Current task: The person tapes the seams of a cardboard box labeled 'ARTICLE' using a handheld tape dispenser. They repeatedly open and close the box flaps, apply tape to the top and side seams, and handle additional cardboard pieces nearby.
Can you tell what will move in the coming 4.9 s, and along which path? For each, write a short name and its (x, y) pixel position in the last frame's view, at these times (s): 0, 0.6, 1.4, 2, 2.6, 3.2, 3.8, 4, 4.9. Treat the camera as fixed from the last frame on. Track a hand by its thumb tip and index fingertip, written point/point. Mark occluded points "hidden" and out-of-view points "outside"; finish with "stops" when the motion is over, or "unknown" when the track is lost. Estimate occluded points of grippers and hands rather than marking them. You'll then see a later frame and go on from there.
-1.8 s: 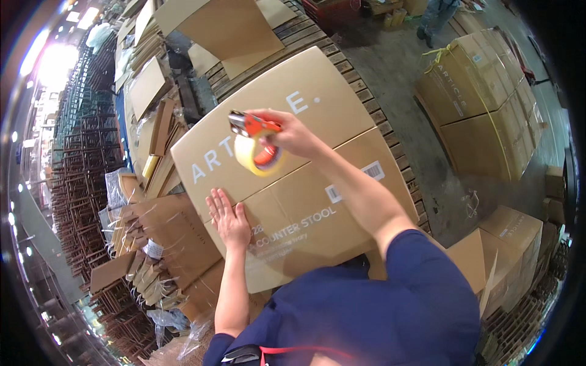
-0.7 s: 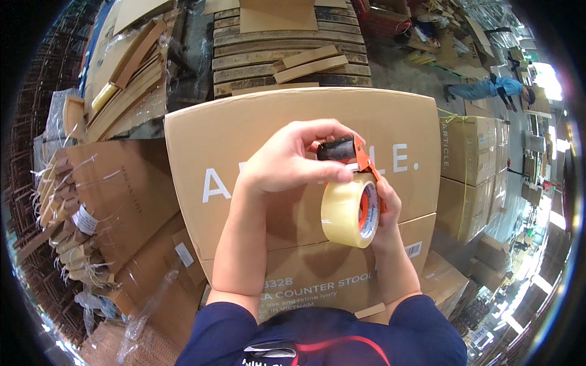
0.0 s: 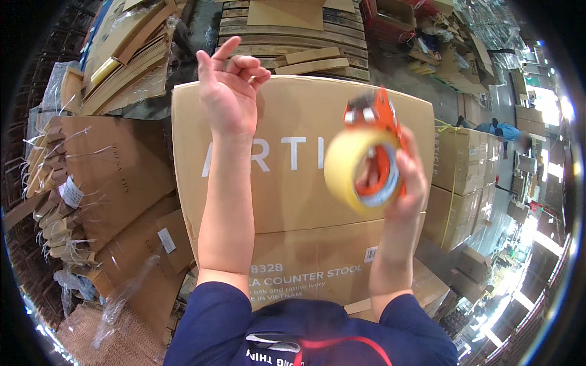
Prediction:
orange tape dispenser with clear tape: (368, 156) (341, 169) (316, 310) (358, 297) (303, 318) (207, 257) (450, 269) (417, 241) (433, 209)
left hand: (196, 56)/(238, 40) (223, 41)/(257, 38) (314, 220)/(313, 186) (308, 247)/(306, 216) (304, 254)/(275, 225) (325, 267)/(308, 235) (290, 286)/(277, 276) (331, 281)/(319, 273) (399, 221)/(399, 210)
right hand: (407, 161)/(388, 120) (343, 159)/(334, 150) (317, 312)/(320, 306) (372, 301)/(375, 299) (320, 323)/(301, 313) (198, 266)/(201, 250) (460, 272)/(450, 274) (422, 248)/(416, 244) (422, 233)/(418, 230)

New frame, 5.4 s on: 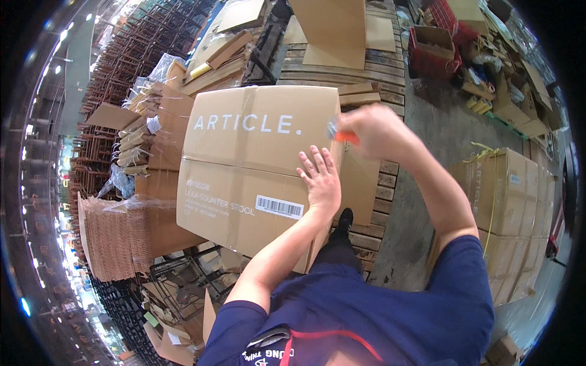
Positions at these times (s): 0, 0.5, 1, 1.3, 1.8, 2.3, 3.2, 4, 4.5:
orange tape dispenser with clear tape: (343, 134) (363, 147) (346, 216) (293, 248) (338, 251) (348, 256) (336, 191) (306, 316) (342, 328)
left hand: (330, 174)/(323, 148) (338, 160)/(332, 135) (344, 165)/(343, 161) (317, 146)/(328, 139) (309, 273)/(311, 262) (313, 270)/(312, 265) (264, 248)/(273, 239) (317, 264)/(316, 258) (306, 293)/(308, 289)
right hand: (355, 145)/(349, 141) (369, 155)/(368, 152) (357, 222)/(349, 214) (306, 269)/(302, 262) (334, 267)/(332, 263) (342, 251)/(343, 246) (336, 178)/(339, 174) (304, 315)/(310, 306) (339, 318)/(348, 314)

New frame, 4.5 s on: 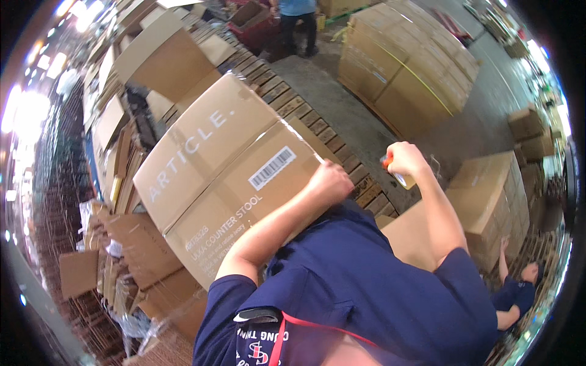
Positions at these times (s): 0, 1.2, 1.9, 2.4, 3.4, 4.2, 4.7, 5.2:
orange tape dispenser with clear tape: (397, 170) (372, 214) (404, 226) (386, 198) (392, 207) (345, 118) (183, 260) (198, 293)
left hand: (342, 190)/(340, 186) (336, 191)/(339, 181) (348, 186)/(344, 168) (241, 89)/(236, 85) (362, 212)/(357, 204) (227, 245)/(206, 246) (221, 291)/(212, 280) (231, 298)/(207, 287)
right hand: (385, 167)/(385, 159) (371, 215)/(367, 203) (394, 219)/(398, 213) (384, 192)/(386, 194) (384, 197)/(385, 194) (354, 108)/(353, 101) (180, 259)/(172, 253) (199, 299)/(201, 293)

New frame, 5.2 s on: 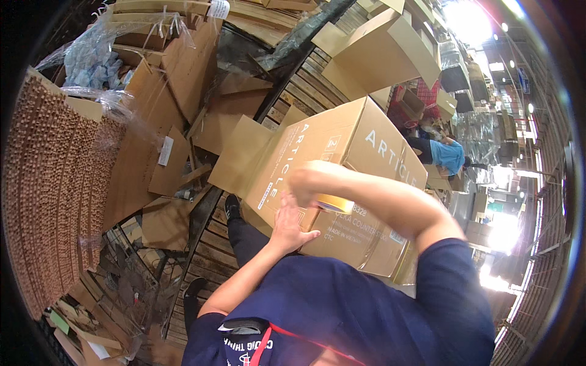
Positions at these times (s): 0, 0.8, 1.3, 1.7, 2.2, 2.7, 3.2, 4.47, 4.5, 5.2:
orange tape dispenser with clear tape: (330, 202) (352, 140) (365, 169) (376, 193) (364, 219) (338, 199) (302, 266) (251, 313) (248, 313) (265, 298)
large ARTICLE counter stool box: (339, 188) (339, 188) (339, 188) (339, 188) (339, 188) (339, 188) (339, 188) (350, 224) (348, 223) (363, 157)
left hand: (319, 233)/(307, 197) (352, 169)/(331, 142) (364, 160)/(372, 149) (374, 153)/(371, 165) (369, 159)/(393, 147) (361, 104)/(380, 96) (375, 114)/(362, 105) (331, 286)/(350, 282) (331, 283)/(349, 280) (346, 138)/(342, 129)
right hand: (319, 204)/(317, 201) (347, 134)/(343, 133) (353, 158)/(357, 148) (371, 208)/(371, 195) (348, 229)/(364, 218) (324, 211)/(340, 200) (291, 278)/(304, 264) (251, 312)/(258, 310) (247, 313)/(255, 312) (264, 305)/(264, 307)

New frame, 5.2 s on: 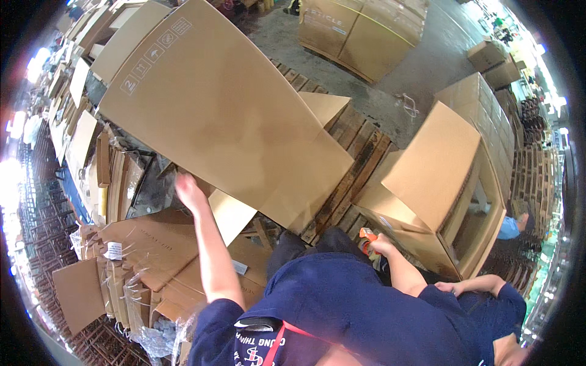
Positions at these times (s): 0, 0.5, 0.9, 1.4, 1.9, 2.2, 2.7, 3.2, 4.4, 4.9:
orange tape dispenser with clear tape: (368, 242) (342, 170) (255, 106) (240, 90) (229, 57) outside (381, 106) (355, 118) (392, 31) outside
large ARTICLE counter stool box: (224, 119) (195, 87) (205, 84) (203, 97) (221, 104) (203, 96) (181, 68) (199, 65) stops
folded cardboard strip: hidden hidden (240, 66) (240, 66) (240, 66) (240, 66) (240, 66) (240, 66) outside (163, 15)
folded cardboard strip: hidden hidden (251, 69) (251, 69) (251, 69) (251, 69) (251, 69) (251, 69) outside outside
left hand: (188, 168)/(184, 166) (216, 155)/(219, 155) (200, 123)/(207, 128) (195, 123)/(199, 124) (176, 110)/(184, 110) (136, 54)/(142, 57) (190, 32)/(183, 41) (322, 57)/(325, 54) outside (142, 14)/(137, 34)
right hand: (373, 247)/(378, 245) (342, 174)/(344, 165) (256, 104)/(253, 103) (237, 88)/(240, 85) (227, 56)/(233, 47) outside (380, 105)/(386, 103) (356, 116)/(360, 118) (392, 32)/(396, 29) outside

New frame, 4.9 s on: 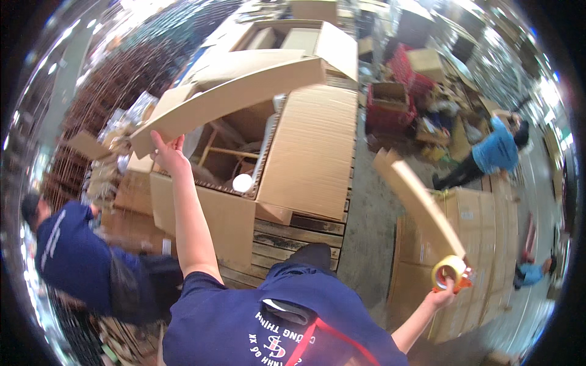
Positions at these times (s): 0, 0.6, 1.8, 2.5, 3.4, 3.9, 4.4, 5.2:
orange tape dispenser with clear tape: (452, 274) (300, 132) (338, 65) (341, 37) (344, 28) (305, 3) (310, 13) (322, 6)
large ARTICLE counter stool box: (243, 160) (243, 160) (237, 83) stops
folded cardboard strip: (229, 99) (209, 99) hidden hidden hidden hidden hidden hidden
left hand: (149, 126)/(156, 127) (299, 183)/(295, 174) (276, 64)/(259, 57) (276, 74)/(276, 87) (290, 26)/(286, 28) (291, 0)/(298, 7) (288, 14)/(294, 16) (315, 4)/(313, 3)
right hand: (446, 271)/(455, 267) (306, 130)/(302, 121) (340, 64)/(334, 63) (343, 35)/(342, 36) (342, 27)/(342, 27) (312, 6)/(303, 0) (317, 17)/(307, 7) (327, 4)/(319, 10)

